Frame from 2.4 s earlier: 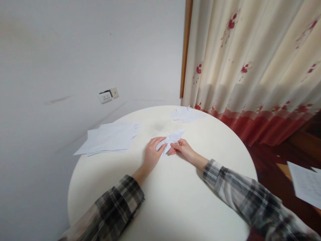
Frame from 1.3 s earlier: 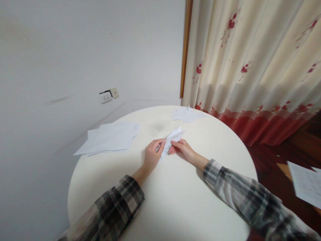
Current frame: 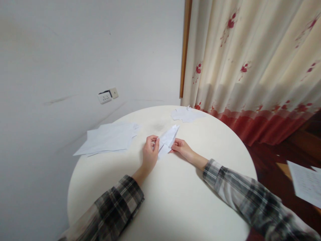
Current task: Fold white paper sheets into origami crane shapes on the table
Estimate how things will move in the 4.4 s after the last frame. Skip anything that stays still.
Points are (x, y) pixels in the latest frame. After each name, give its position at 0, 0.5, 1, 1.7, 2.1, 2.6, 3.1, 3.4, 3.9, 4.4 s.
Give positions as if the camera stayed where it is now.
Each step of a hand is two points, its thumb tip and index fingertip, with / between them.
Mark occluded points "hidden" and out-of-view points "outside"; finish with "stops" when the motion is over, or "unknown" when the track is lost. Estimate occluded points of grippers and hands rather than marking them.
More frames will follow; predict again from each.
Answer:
white creased origami paper: (167, 141) (166, 142) (165, 145) (167, 141) (167, 140) (169, 141) (174, 142) (169, 142) (163, 140) (164, 137)
left hand: (158, 140)/(157, 138) (157, 141)/(161, 139) (157, 140)/(162, 138) (160, 143)/(161, 134) (158, 144)/(162, 140) (159, 142)/(162, 142) (167, 146)/(163, 139) (164, 142)/(160, 142) (154, 137)/(156, 137) (149, 137)/(153, 138)
right hand: (169, 147)/(171, 145) (170, 145)/(175, 144) (170, 145)/(168, 140) (172, 143)/(175, 137) (172, 145)/(173, 138) (173, 144)/(174, 144) (177, 141)/(177, 140) (175, 142)/(172, 141) (175, 144)/(171, 140) (181, 142)/(180, 137)

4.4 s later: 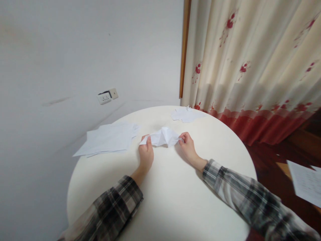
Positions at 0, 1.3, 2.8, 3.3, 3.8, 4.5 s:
white creased origami paper: (164, 138) (170, 135) (171, 144) (170, 145) (169, 149) (167, 150)
left hand: (149, 138)/(153, 138) (148, 144)/(153, 142) (155, 153)/(164, 154) (162, 147)/(161, 148) (166, 148)/(158, 147) (165, 151)/(166, 143)
right hand: (181, 142)/(180, 138) (188, 137)/(185, 137) (183, 140)/(178, 142) (181, 142)/(178, 146) (176, 147)/(177, 146) (168, 152)/(165, 146)

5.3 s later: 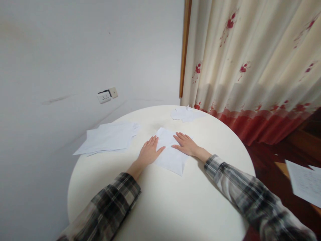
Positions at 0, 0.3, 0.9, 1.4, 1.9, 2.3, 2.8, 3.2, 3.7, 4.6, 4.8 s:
left hand: (163, 147)/(158, 138) (159, 146)/(155, 138) (157, 145)/(155, 134) (157, 145)/(162, 141) (162, 144)/(165, 141) (166, 147)/(165, 147) (166, 148)/(164, 139) (162, 147)/(159, 139) (161, 147)/(159, 139) (169, 150)/(168, 142) (169, 151)/(168, 141)
right hand: (172, 146)/(174, 136) (177, 143)/(179, 133) (180, 141)/(183, 130) (179, 141)/(174, 139) (172, 146)/(174, 138) (169, 150)/(168, 141) (168, 151)/(169, 139) (177, 145)/(177, 135) (183, 141)/(184, 132) (167, 155)/(168, 141) (168, 153)/(169, 140)

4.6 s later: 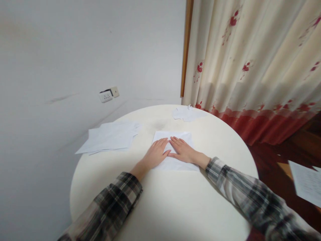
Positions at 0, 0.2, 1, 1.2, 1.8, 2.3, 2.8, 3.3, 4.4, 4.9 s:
left hand: (170, 150)/(169, 143) (169, 151)/(168, 141) (172, 155)/(177, 150) (174, 162)/(178, 151) (175, 163)/(175, 145) unknown
right hand: (168, 156)/(169, 141) (169, 154)/(170, 140) (183, 139)/(188, 130) (184, 139)/(187, 131) (173, 152)/(172, 140) (174, 159)/(172, 139) (178, 153)/(175, 137) (180, 151)/(178, 135) stops

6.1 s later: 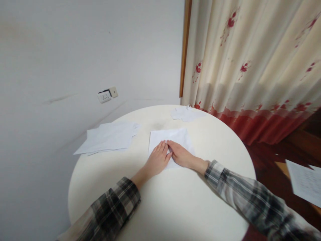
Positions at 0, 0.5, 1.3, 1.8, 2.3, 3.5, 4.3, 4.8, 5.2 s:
white creased origami paper: (170, 146) (170, 149) (164, 147) (161, 156) (165, 159) (167, 169) (93, 139) (93, 139) (96, 136)
left hand: (171, 153)/(169, 145) (166, 154)/(160, 142) (166, 158)/(168, 147) (165, 153)/(167, 152) (167, 159)/(165, 146) (147, 150)/(151, 150) (82, 146)/(55, 139) (104, 155)/(103, 142) (100, 146)/(99, 147)
right hand: (171, 153)/(165, 143) (177, 144)/(179, 134) (168, 150)/(165, 143) (170, 153)/(172, 153) (167, 156)/(164, 148) (177, 143)/(181, 136) stops

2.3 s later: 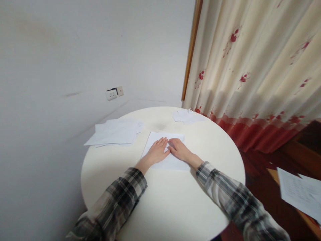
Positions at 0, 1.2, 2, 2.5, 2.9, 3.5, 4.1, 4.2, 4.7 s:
white creased origami paper: (167, 150) (168, 157) (115, 130) (115, 130) (117, 128) (118, 129) (153, 135) (164, 140) (173, 135)
stack of white paper sheets: (115, 133) (115, 133) (115, 133) (115, 133) (114, 131) (114, 132) (147, 137) (159, 140) (170, 134)
left hand: (169, 150)/(168, 140) (155, 141)/(157, 142) (109, 134)/(94, 127) (122, 143)/(120, 133) (119, 135)/(117, 137) (121, 143)/(121, 136) (153, 146)/(156, 143) (164, 152)/(167, 148) (153, 136)/(144, 129)
right hand: (169, 147)/(167, 142) (177, 138)/(180, 134) (178, 138)/(181, 134) (177, 138)/(180, 135) (177, 139)/(180, 135) (177, 140)/(179, 137) (181, 132)/(176, 136) (181, 133)/(176, 137) (183, 138)/(184, 133)

